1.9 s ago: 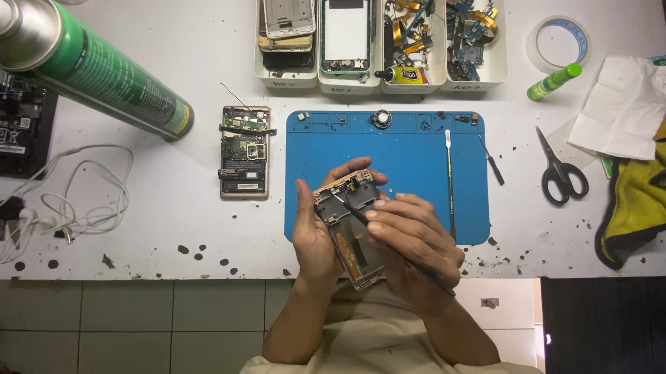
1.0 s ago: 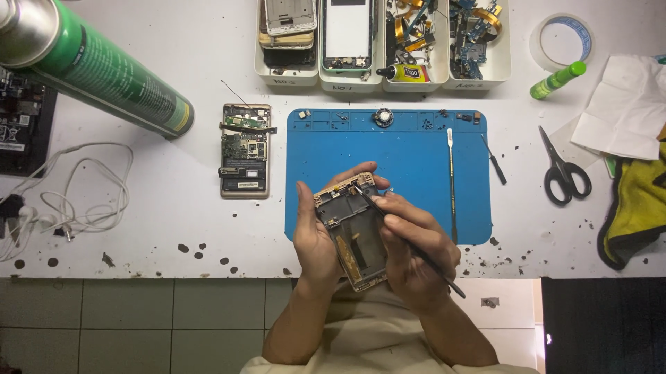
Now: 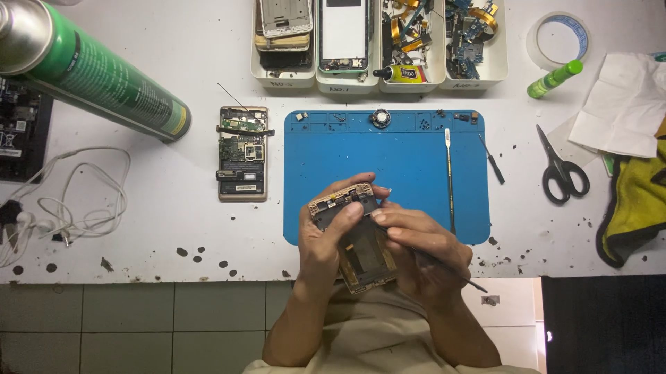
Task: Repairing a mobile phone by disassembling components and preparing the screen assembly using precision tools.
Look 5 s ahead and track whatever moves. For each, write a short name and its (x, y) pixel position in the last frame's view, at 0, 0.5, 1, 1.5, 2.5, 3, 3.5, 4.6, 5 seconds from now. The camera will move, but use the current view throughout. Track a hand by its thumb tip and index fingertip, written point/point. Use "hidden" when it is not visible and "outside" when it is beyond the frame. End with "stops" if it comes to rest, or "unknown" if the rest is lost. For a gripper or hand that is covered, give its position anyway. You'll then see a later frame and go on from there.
phone screen assembly with gold frame: (354, 237) (359, 241) (359, 234) (357, 215) (351, 214) (375, 216) stops
black tweezers: (427, 256) (433, 246) (419, 258) (406, 242) (408, 222) (424, 202) stops
left hand: (356, 208)/(369, 174) (361, 214)/(375, 178) (367, 212)/(378, 180) (330, 232)/(368, 176) (342, 235)/(364, 178) (403, 240)/(379, 177) (401, 235)/(382, 179) (407, 261)/(379, 201) (406, 265)/(383, 211)
right hand: (386, 239)/(388, 235) (409, 233)/(409, 227) (389, 237)/(390, 230) (390, 236)/(396, 227) (402, 222)/(386, 209) (426, 199)/(406, 194) (431, 200)/(411, 197) (430, 197)/(409, 195) (424, 196)/(405, 193)

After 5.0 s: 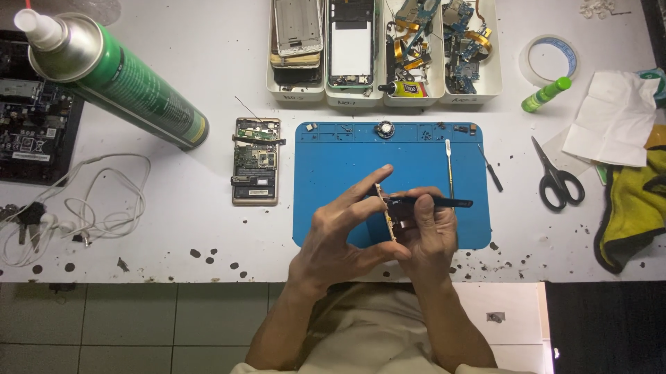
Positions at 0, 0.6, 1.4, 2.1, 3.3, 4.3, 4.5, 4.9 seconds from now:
phone screen assembly with gold frame: (384, 217) (395, 215) (398, 209) (394, 209) stops
black tweezers: (430, 202) (427, 194) (496, 220) (468, 252) (464, 247) (450, 256) (454, 254) (463, 251)
left hand: (413, 259)/(391, 208) (420, 253)/(389, 206) (427, 237)/(380, 183) (423, 234)/(376, 190) stops
right hand: (428, 198)/(410, 196) (430, 189)/(412, 190) (497, 219)/(479, 213) (435, 236)/(428, 220) (429, 228)/(423, 214) (415, 237)/(411, 217) (413, 233)/(407, 216) (430, 230)/(421, 215)

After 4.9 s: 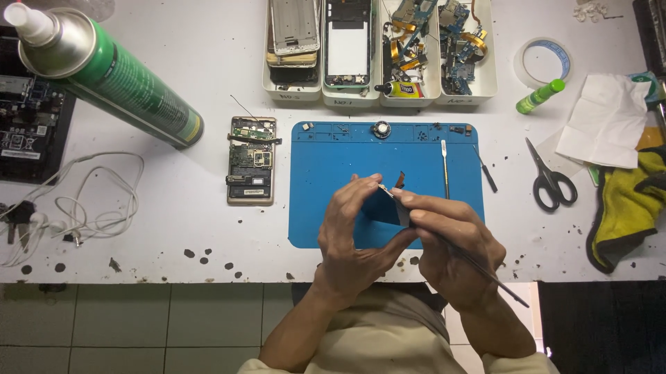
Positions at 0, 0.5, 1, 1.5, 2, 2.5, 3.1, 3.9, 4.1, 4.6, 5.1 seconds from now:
phone screen assembly with gold frame: (388, 207) (386, 207) (385, 207) (384, 208) (384, 209) (384, 208) (384, 209) (384, 208) (384, 207) (366, 195) (355, 182)
black tweezers: (458, 250) (453, 247) (449, 254) (443, 254) (443, 255) (443, 254) (444, 255) (437, 255) (452, 236) (442, 175) (410, 173)
left hand: (419, 230)/(374, 188) (417, 228)/(374, 188) (415, 228)/(374, 188) (416, 229)/(376, 189) (415, 230)/(377, 190) (415, 229)/(376, 191) (415, 228)/(378, 188) (414, 234)/(378, 187) (416, 227)/(376, 188) (400, 211)/(348, 168) (363, 191)/(339, 163)
right hand: (425, 229)/(417, 214) (420, 226)/(411, 213) (414, 231)/(408, 218) (414, 237)/(405, 217) (412, 239)/(406, 218) (412, 238)/(406, 217) (413, 237)/(406, 216) (404, 240)/(398, 214) (411, 228)/(400, 209) (420, 195)/(439, 199) (400, 191)/(415, 175)

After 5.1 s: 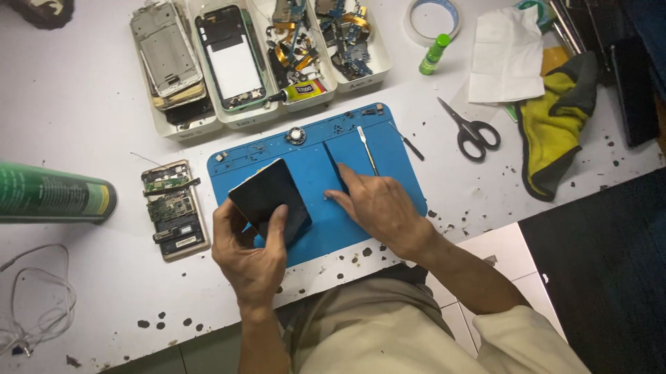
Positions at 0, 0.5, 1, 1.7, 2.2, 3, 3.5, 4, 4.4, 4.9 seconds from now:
phone screen assembly with gold frame: (270, 204) (260, 216) (247, 225) (246, 224) (249, 231) (245, 225) (276, 225) (272, 246) (266, 241) (246, 225)
black tweezers: (335, 169) (329, 169) (339, 182) stops
black scissors: (468, 132) (468, 132) (468, 132) (468, 129) (445, 123) stops
left hand: (282, 210)/(245, 192) (262, 214)/(226, 185) (244, 223)/(213, 188) (246, 224)/(200, 194) (256, 236)/(207, 201) (248, 223)/(206, 194) (263, 220)/(228, 184) (263, 243)/(247, 188) (237, 242)/(271, 180) (284, 243)/(227, 218)
right hand: (329, 191)/(339, 171) (325, 194)/(335, 164) (459, 163)/(463, 144) (474, 158)/(487, 132) (452, 158)/(462, 131) (368, 204)/(392, 203) (374, 189)/(388, 182) (370, 194)/(381, 183) (388, 178)/(395, 169) (548, 88)/(556, 74)

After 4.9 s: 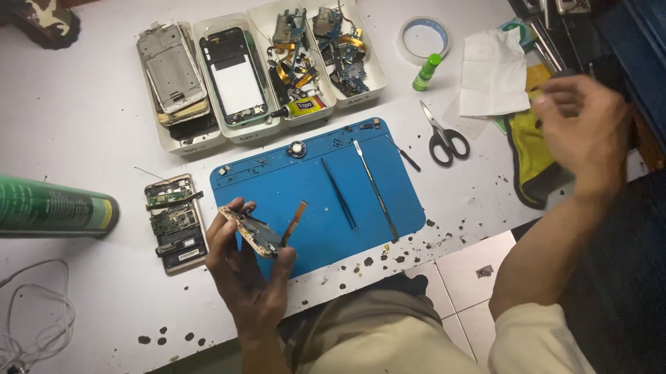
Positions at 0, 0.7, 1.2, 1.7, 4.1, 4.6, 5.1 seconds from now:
phone screen assembly with gold frame: (253, 233) (277, 228) (277, 226) (271, 230) (234, 242) (223, 257) (226, 253)
yellow 9D screen protector sheet: (537, 78) (522, 88) (512, 94) (517, 90) hidden (280, 232) (240, 212)
white tissue: (494, 73) (485, 74) (461, 64) stops
left hand: (289, 251)/(235, 226) (312, 241)/(271, 227) (311, 239)/(271, 225) (311, 242)/(240, 210) (226, 240)/(215, 206) (213, 250)/(208, 220) (223, 246)/(209, 211)
right hand: (537, 104)/(544, 91) (514, 92)/(514, 80) (511, 105)/(503, 72) (512, 105)/(512, 73) unknown

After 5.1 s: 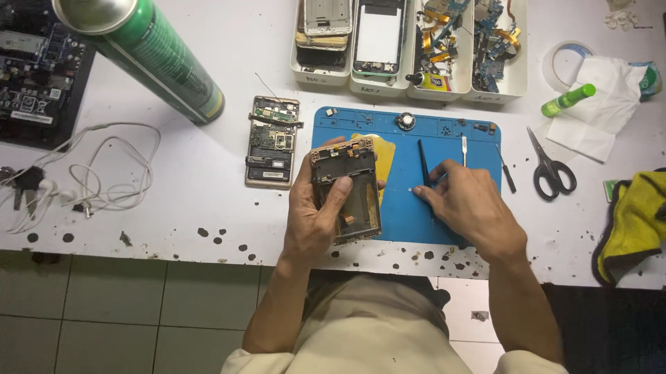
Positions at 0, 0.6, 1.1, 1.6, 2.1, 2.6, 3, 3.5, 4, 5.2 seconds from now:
phone screen assembly with gold frame: (347, 191) (365, 205) (372, 213) (371, 215) (370, 216) (366, 214) (368, 217) (368, 215) (375, 210) (423, 204)
black tweezers: (425, 169) (464, 219) (414, 244) (413, 243) (401, 251) (389, 251) (395, 253) (409, 249) (438, 234) (452, 220)
left hand: (349, 183)/(346, 145) (310, 192)/(385, 167) (320, 205)/(380, 180) (334, 212)/(381, 184) (332, 217)/(381, 192) (329, 213)/(376, 190) (331, 219)/(372, 189) (336, 216)/(381, 187) (361, 227)/(389, 177) (421, 212)/(442, 179)
right hand: (424, 191)/(437, 179) (429, 215)/(449, 201) (404, 234)/(410, 230) (401, 232)/(404, 229) (386, 240)/(389, 242) (377, 243)/(372, 240) (381, 244)/(384, 240) (395, 237)/(400, 233) (427, 231)/(427, 224) (455, 218)/(449, 215)

